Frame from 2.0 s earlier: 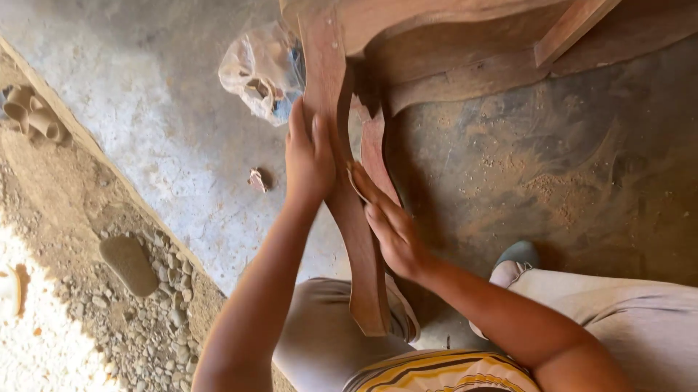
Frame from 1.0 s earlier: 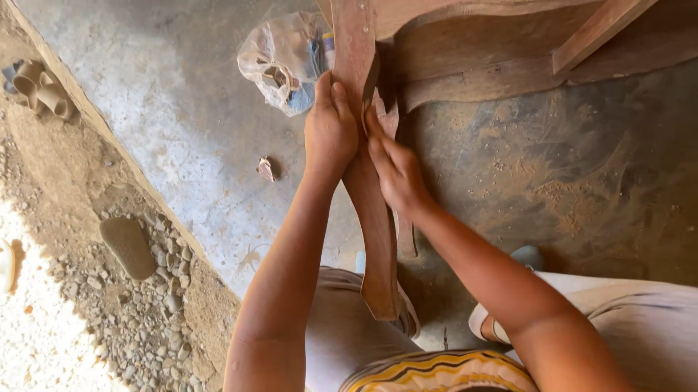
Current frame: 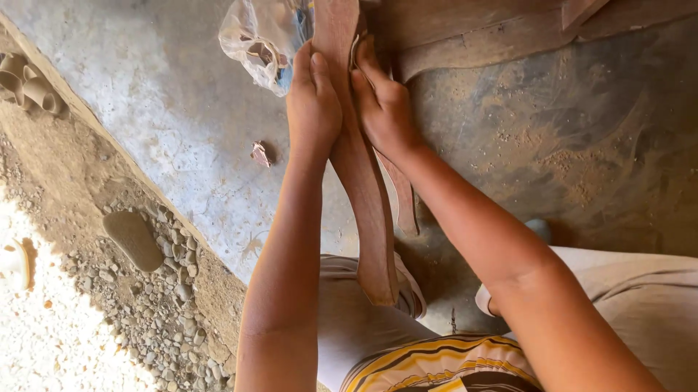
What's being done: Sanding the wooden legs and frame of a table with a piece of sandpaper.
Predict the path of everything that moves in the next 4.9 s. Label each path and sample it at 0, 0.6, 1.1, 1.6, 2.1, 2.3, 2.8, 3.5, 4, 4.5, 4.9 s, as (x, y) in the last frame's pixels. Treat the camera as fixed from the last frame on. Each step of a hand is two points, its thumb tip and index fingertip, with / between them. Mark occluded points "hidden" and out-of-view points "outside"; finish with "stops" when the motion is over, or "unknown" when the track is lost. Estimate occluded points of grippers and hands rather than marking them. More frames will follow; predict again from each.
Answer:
folded piece of sandpaper: (356, 50) (354, 111) (358, 112) (356, 57) (350, 33) (367, 122) (357, 102) (362, 123) (393, 243) (392, 194) (388, 171)
left hand: (315, 59)/(310, 41) (317, 61)/(314, 43) (318, 61)/(313, 44) (327, 56)/(321, 39) (326, 52)/(323, 35) (324, 52)/(322, 34) (316, 58)/(312, 41) (317, 59)/(319, 48) (324, 63)/(331, 69) (325, 99)/(331, 104) (319, 107)/(325, 114)
right hand: (354, 89)/(357, 49) (362, 136)/(358, 97) (364, 126)/(357, 92) (360, 95)/(364, 53) (355, 65)/(353, 24) (375, 139)/(364, 104) (365, 123)/(357, 86) (373, 155)/(368, 117) (396, 260)/(389, 220) (398, 223)/(392, 186) (390, 216)/(383, 180)

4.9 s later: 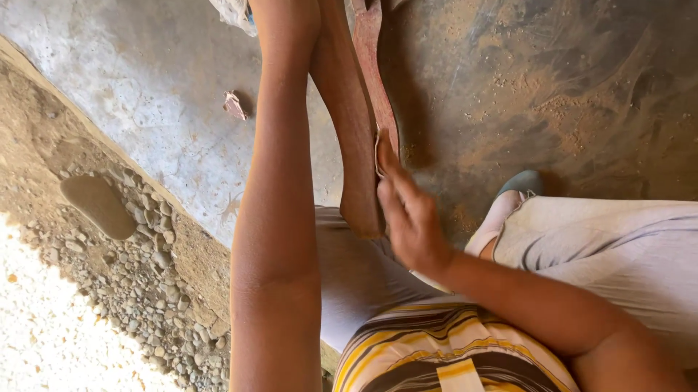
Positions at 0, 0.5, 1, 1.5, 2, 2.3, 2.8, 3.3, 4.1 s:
folded piece of sandpaper: (380, 154) (375, 212) (334, 19) (341, 4) outside outside outside outside (388, 220)
left hand: (295, 70)/(304, 77) (293, 5)/(304, 24) outside/(301, 18) outside outside outside outside outside outside/(318, 8)
right hand: (381, 206)/(373, 165) (377, 233)/(373, 188) (347, 56)/(338, 15) (350, 3)/outside (361, 39)/outside outside outside (352, 23)/outside (392, 246)/(383, 204)

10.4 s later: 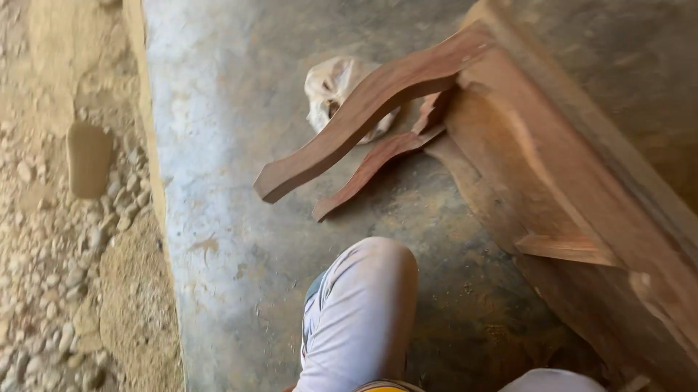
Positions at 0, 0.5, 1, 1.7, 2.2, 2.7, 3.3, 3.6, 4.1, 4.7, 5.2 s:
folded piece of sandpaper: hidden (278, 321) (493, 149) (494, 91) (541, 114) (490, 56) (485, 71) (519, 98) (518, 100) (521, 105) (524, 109)

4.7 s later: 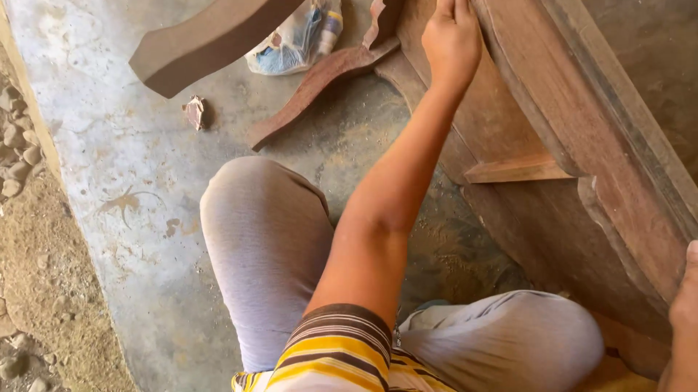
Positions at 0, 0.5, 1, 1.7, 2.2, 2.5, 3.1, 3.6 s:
folded piece of sandpaper: (473, 7) (475, 10) (503, 28) (500, 88) (526, 115) (547, 141) (481, 57) (552, 162)
left hand: (467, 7)/outside (491, 44)/(476, 12) (503, 64)/(488, 23) (524, 124)/(496, 88) (535, 140)/(509, 101) (564, 175)/(542, 135) (507, 99)/(482, 67) (559, 182)/(536, 141)
right hand: (696, 250)/(690, 243) (697, 255)/(691, 245) (689, 260)/(682, 255) (677, 249)/(678, 271) (683, 253)/(684, 267) (689, 250)/(683, 256) (691, 257)/(685, 249) (682, 260)/(678, 256)

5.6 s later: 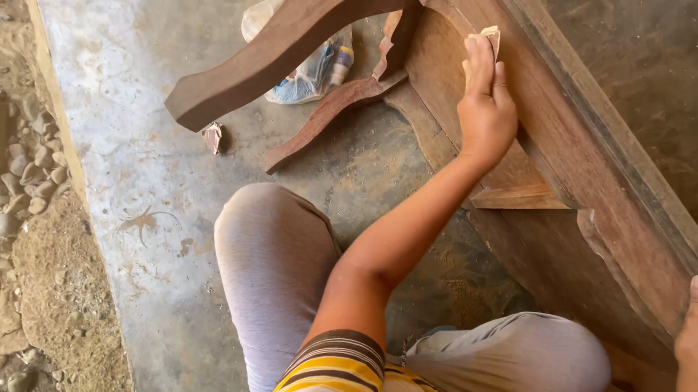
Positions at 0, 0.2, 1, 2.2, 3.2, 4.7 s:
folded piece of sandpaper: (491, 40) (491, 43) (494, 52) (586, 219) (634, 236) (595, 181)
left hand: (494, 64)/(472, 26) (471, 23)/outside (498, 77)/(481, 42) (577, 244)/(581, 208) (615, 246)/(614, 235) (573, 184)/(587, 184)
right hand: (697, 282)/(689, 273) outside outside/(697, 272) (683, 264)/outside (653, 252)/(668, 234) (687, 189)/(678, 215)

